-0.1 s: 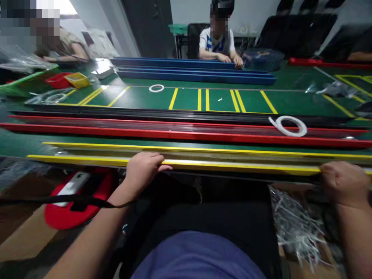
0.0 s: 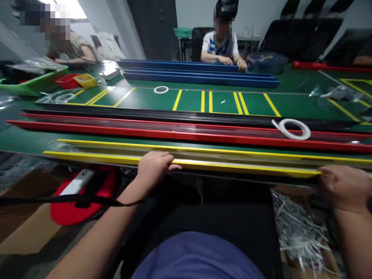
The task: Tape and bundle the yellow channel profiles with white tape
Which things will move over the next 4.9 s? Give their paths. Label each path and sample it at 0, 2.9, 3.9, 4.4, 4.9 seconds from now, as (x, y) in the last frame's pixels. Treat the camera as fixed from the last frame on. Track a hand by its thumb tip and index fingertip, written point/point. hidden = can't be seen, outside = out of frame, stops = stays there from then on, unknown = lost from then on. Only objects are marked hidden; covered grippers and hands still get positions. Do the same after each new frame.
yellow channel profile: (227, 161) (216, 158) (213, 160) (216, 158) (213, 160)
left hand: (180, 167)/(166, 166) (100, 155)/(102, 154) (101, 153)/(103, 151) stops

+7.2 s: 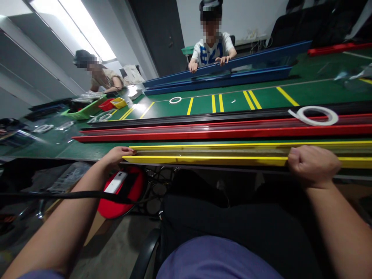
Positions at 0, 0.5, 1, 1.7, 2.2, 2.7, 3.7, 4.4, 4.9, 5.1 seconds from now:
white tape backing strip: hidden hidden hidden (152, 159) (164, 161) (167, 159) (187, 154) (199, 156) (225, 157) (237, 157)
right hand: (291, 151)/(297, 158) (291, 151)/(296, 157) (290, 152)/(294, 158) (252, 161)/(252, 166) (172, 170)/(169, 162) (168, 166)/(171, 167) (192, 151)/(192, 152) (209, 152)/(208, 154) (235, 155)/(235, 156) (245, 154)/(245, 154)

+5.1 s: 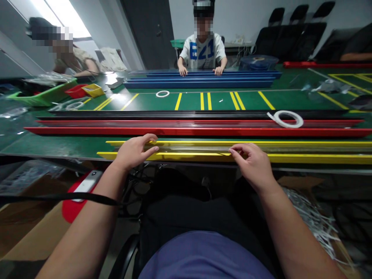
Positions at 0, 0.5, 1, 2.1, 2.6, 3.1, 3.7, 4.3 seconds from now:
white tape backing strip: (223, 153) (242, 156) (267, 157) (251, 181) (332, 187) (281, 180) (310, 170) hidden
right hand: (230, 150)/(230, 151) (254, 152)/(253, 153) (283, 156)/(283, 156) (259, 207)/(259, 207) outside/(356, 210) (300, 172)/(288, 174) (323, 177)/(311, 186) unknown

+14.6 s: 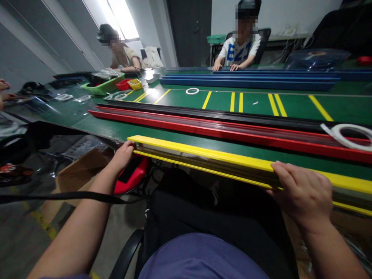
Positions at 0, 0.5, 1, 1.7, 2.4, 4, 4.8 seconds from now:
white tape backing strip: hidden hidden hidden hidden hidden (138, 150) (153, 159)

